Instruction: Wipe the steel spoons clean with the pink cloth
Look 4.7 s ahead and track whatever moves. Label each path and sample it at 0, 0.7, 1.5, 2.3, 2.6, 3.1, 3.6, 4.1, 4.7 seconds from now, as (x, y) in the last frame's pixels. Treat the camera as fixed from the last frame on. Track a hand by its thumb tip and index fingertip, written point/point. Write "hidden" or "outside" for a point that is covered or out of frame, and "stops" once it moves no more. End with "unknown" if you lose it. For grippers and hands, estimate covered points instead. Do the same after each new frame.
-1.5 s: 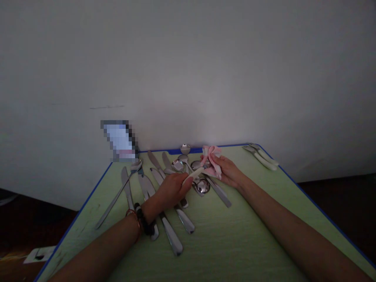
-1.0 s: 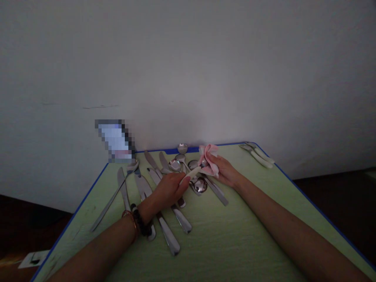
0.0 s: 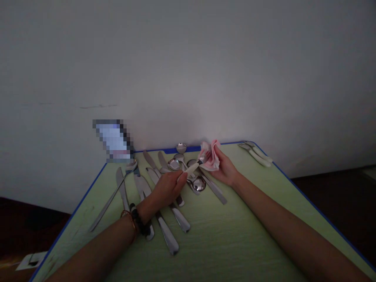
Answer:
pink and white cloth: (210, 157) (206, 160) (210, 157) (210, 186) stops
white-handled fork: (194, 166) (193, 170) (187, 159) (191, 158) (194, 164) (216, 155) (236, 168) (237, 163) (249, 157)
left hand: (186, 173)/(182, 185) (189, 178)/(184, 186) (180, 166)/(179, 182) (184, 168)/(181, 177) (189, 173)/(182, 182) (192, 183)/(197, 178) (191, 186)/(198, 185) stops
right hand: (211, 144)/(204, 146) (203, 158)/(199, 159) (208, 148)/(204, 152) (196, 161)/(191, 161) (198, 162)/(193, 162) (219, 141)/(215, 150) (228, 158)/(230, 164) (243, 171)/(236, 162) (250, 163)/(243, 158)

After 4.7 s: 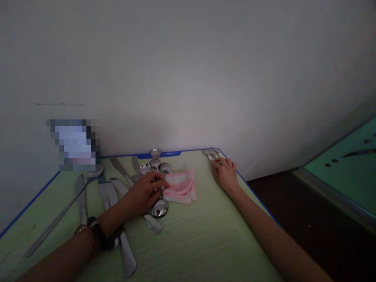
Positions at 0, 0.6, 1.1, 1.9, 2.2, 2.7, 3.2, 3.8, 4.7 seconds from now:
pink and white cloth: (180, 186) (180, 186) (172, 187) (166, 177) (165, 175) (173, 177) (167, 188) (168, 184) (167, 184)
large round steel soup spoon: (156, 194) (156, 194) (156, 194) (156, 194) (156, 194) (156, 194) (143, 206) (124, 225) (139, 215)
long-handled steel spoon: (68, 205) (68, 205) (68, 205) hidden hidden (92, 194) (84, 193) stops
large steel knife: (119, 229) (119, 229) (119, 229) (124, 223) (125, 225) (129, 226) (127, 229) (123, 234) (125, 233)
steel table knife: (137, 206) (137, 206) (137, 206) (137, 206) (138, 210) (140, 211) (129, 222) stops
steel teaspoon: (178, 185) (178, 185) (178, 185) (178, 185) (178, 185) (178, 185) (158, 193) stops
left hand: (160, 188)/(169, 187) (159, 189)/(168, 186) (154, 179)/(158, 174) (115, 192)/(108, 178) (122, 188)/(120, 174) (144, 206)/(152, 184) (139, 195)/(140, 196) (139, 194)/(136, 204) (136, 192)/(141, 191)
right hand: (214, 165)/(209, 162) (221, 166)/(213, 159) (177, 186)/(173, 177) (167, 186)/(164, 171) (167, 183)/(165, 172) (172, 179)/(171, 173) (167, 195)/(164, 185) (166, 189)/(164, 181) (166, 189)/(164, 181)

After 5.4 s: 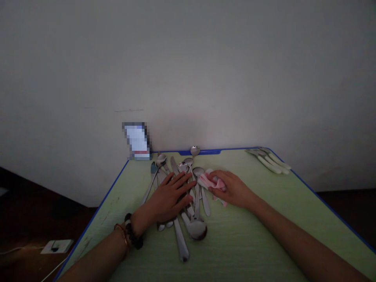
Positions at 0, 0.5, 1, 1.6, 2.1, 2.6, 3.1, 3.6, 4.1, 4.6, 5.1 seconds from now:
pink and white cloth: (211, 183) (215, 175) stops
large round steel soup spoon: (197, 208) (197, 208) (197, 208) (197, 208) (197, 208) (202, 217) (203, 219) (196, 217) (189, 218) stops
steel table knife: (183, 213) (183, 213) (183, 213) (183, 213) (183, 215) (182, 215) (182, 216) (180, 217) (176, 219) stops
small round steel spoon: (192, 162) (192, 162) (192, 162) (192, 169) (192, 169) (192, 173) (192, 173) (188, 171) stops
left hand: (190, 198)/(198, 182) (190, 197)/(193, 178) (191, 202)/(194, 180) (191, 203)/(199, 183) (188, 197)/(195, 184) (189, 196)/(196, 194) (192, 205)/(204, 198) (193, 202)/(195, 201) (188, 208)/(189, 213) (186, 202)/(204, 197) (186, 201)/(195, 203)
right hand: (211, 188)/(208, 179) (215, 179)/(212, 171) stops

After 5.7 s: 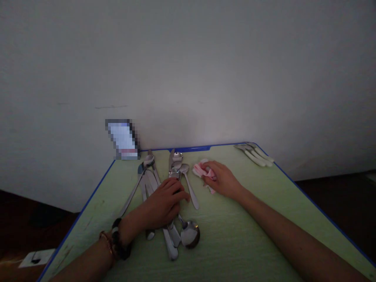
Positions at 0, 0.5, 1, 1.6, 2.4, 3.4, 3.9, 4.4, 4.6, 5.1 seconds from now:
pink and white cloth: (204, 171) (204, 170) (205, 171) (204, 172) (205, 171) (204, 171) (205, 171) (205, 171) (205, 171) (194, 182)
large round steel soup spoon: (179, 216) (179, 216) (179, 216) (179, 216) (179, 216) (179, 216) (173, 219) (173, 228) (183, 223) (177, 170)
large steel knife: (164, 226) (165, 229) (165, 229) (165, 229) (160, 233) (157, 235) stops
steel table knife: (168, 219) (170, 224) (170, 223) (170, 223) (163, 225) (163, 229) stops
steel teaspoon: (189, 185) (183, 183) (185, 186) (182, 189) (180, 204) stops
left hand: (177, 202)/(193, 199) (189, 209)/(188, 206) (185, 208)/(191, 191) (181, 201)/(186, 193) (171, 193)/(168, 194) (161, 179)/(158, 185) (164, 216)/(175, 221) (175, 211)/(179, 215) (179, 207)/(178, 216) (173, 170)/(171, 169)
right hand: (204, 176)/(201, 168) (204, 176)/(201, 168) (204, 176)/(201, 168) (204, 176)/(201, 168) (204, 176)/(201, 168) (205, 176)/(201, 169) (204, 176)/(201, 167) (204, 176)/(201, 168) (204, 176)/(201, 168) (195, 191)/(188, 179)

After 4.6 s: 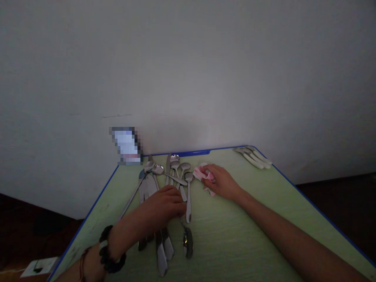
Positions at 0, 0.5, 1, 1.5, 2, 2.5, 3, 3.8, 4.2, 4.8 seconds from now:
pink and white cloth: (204, 175) (194, 185) (206, 176) (205, 181) (205, 176) (202, 176) (206, 164) (201, 179) (201, 183) (205, 185)
large round steel soup spoon: (183, 222) (176, 172) (174, 190) (176, 191) (177, 194) (178, 194) (179, 195) (177, 194) (178, 195) (184, 195)
left hand: (180, 210)/(179, 219) (173, 174)/(172, 173) (181, 183)/(180, 186) (183, 184)/(183, 185) (182, 184)/(183, 184) (184, 188)/(185, 187) (183, 186)/(183, 185) (182, 184)/(182, 184) (183, 185)/(183, 184) (187, 189)/(186, 195)
right hand: (204, 180)/(201, 172) (195, 194)/(189, 183) (210, 164)/(206, 161) (206, 169)/(208, 161) (211, 162)/(210, 160) (207, 160)/(202, 160) (223, 152)/(207, 154) (207, 171)/(200, 167) (201, 166)/(204, 175) (203, 166)/(198, 167)

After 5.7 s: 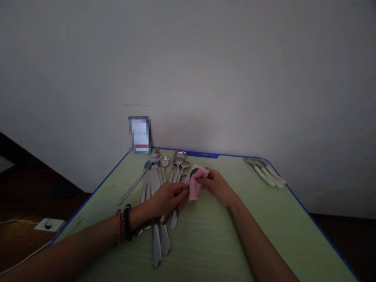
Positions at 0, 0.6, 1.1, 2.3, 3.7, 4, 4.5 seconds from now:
pink and white cloth: (197, 181) (213, 166) (212, 169) (211, 171) (213, 169) (214, 168) (213, 172)
large round steel soup spoon: (179, 188) (192, 180) (192, 183) (192, 185) (194, 187) (193, 185) (194, 188)
left hand: (189, 191)/(185, 200) (188, 187)/(193, 191) (189, 191)/(193, 191) (189, 194)/(193, 195) (189, 197)/(181, 206) (190, 196)/(180, 205) (189, 200)/(180, 209)
right hand: (196, 179)/(196, 174) (219, 162)/(218, 162) (207, 167)/(209, 161) (210, 170)/(211, 167) (212, 167)/(211, 164) (214, 163)/(211, 164) (209, 171)/(208, 168)

